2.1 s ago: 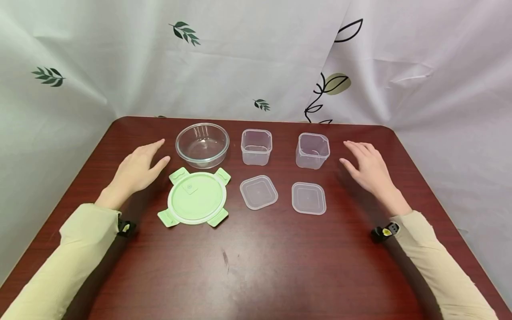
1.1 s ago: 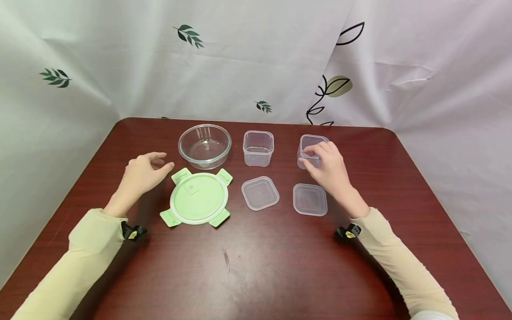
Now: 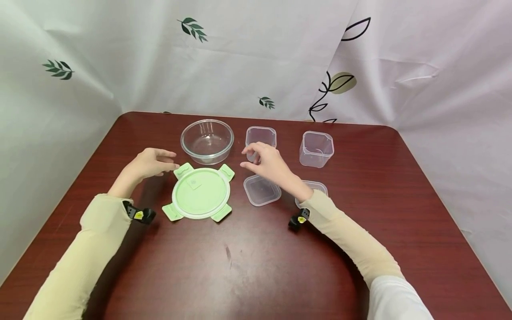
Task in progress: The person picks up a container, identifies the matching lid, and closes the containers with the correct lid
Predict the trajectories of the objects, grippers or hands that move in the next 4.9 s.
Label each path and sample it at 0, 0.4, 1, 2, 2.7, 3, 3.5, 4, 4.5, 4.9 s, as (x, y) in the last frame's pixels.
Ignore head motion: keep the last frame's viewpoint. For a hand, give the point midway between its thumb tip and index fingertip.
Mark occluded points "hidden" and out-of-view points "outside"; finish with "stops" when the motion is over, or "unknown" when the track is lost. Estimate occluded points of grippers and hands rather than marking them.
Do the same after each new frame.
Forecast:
round green lid with locking tabs: (201, 193) (201, 193) (201, 193) (202, 193) (202, 190) (203, 182) (203, 164) (204, 139) (205, 119) (203, 119)
left hand: (171, 161) (172, 165) (176, 168) (176, 168) (174, 163) (172, 156) (169, 138) (165, 116) (166, 107) (170, 115)
right hand: (237, 160) (223, 162) (220, 169) (220, 170) (220, 164) (220, 156) (221, 142) (221, 125) (223, 114) (221, 121)

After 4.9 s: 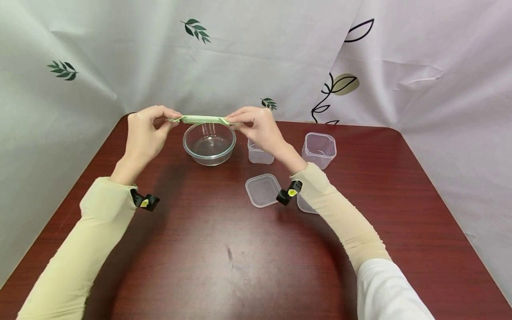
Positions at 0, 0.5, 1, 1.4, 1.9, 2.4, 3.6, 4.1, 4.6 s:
round green lid with locking tabs: (206, 120) (209, 124) (209, 128) (208, 131) (208, 135) (208, 137) (210, 150) (211, 155) (211, 156)
round glass bowl: (210, 144) (210, 144) (210, 144) (210, 144) (210, 144) (210, 144) (210, 165) (211, 169) (213, 172)
left hand: (173, 115) (174, 129) (174, 139) (174, 146) (177, 152) (180, 153) (184, 174) (191, 175) (202, 158)
right hand: (223, 122) (221, 132) (220, 141) (221, 147) (223, 151) (221, 151) (229, 165) (231, 171) (225, 178)

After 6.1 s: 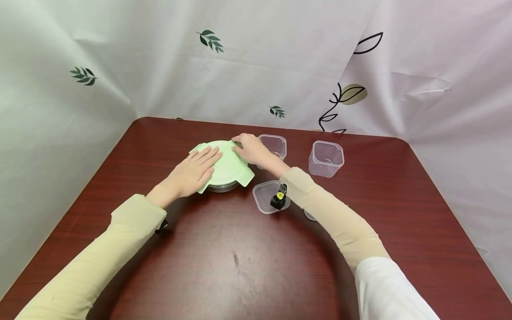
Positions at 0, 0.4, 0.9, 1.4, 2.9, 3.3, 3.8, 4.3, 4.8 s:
right hand: (226, 143) (226, 143) (227, 143) (228, 143) (226, 145) (226, 146) (225, 147) (227, 163) (230, 176)

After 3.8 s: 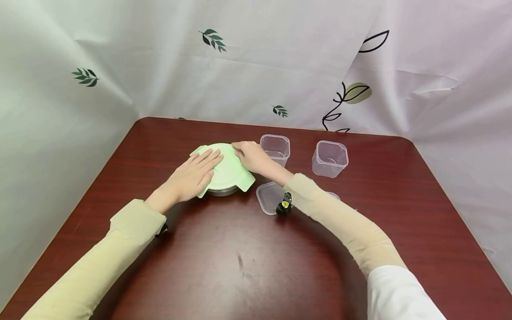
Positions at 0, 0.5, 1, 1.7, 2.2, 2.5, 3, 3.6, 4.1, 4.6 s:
right hand: (228, 148) (230, 164) (233, 177) (233, 186) (231, 184) (230, 184) (229, 179) (223, 154) (221, 154) unknown

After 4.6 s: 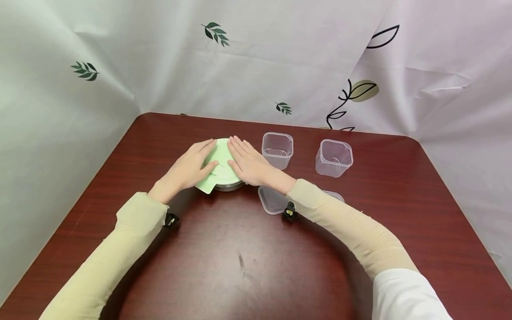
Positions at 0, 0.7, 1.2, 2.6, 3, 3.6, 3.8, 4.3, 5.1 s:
left hand: (210, 151) (199, 145) (200, 147) (200, 148) (200, 147) (200, 147) (200, 146) (203, 145) (207, 175)

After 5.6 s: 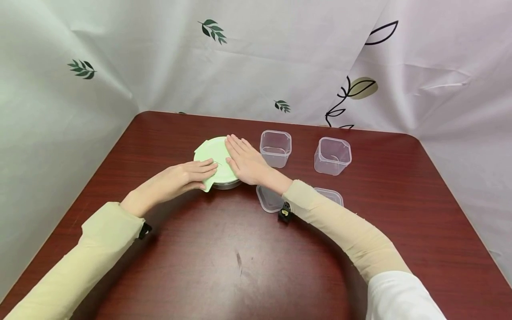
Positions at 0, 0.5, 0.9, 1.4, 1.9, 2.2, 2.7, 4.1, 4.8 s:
round green lid with locking tabs: (222, 160) (222, 159) (222, 159) (222, 160) (222, 159) (222, 160) (222, 158) (209, 150) (209, 150)
round glass bowl: (224, 175) (224, 175) (224, 175) (224, 175) (224, 175) (224, 175) (223, 172) (210, 164) (210, 164)
left hand: (205, 181) (206, 184) (207, 184) (207, 183) (207, 183) (207, 183) (207, 180) (192, 167) (212, 161)

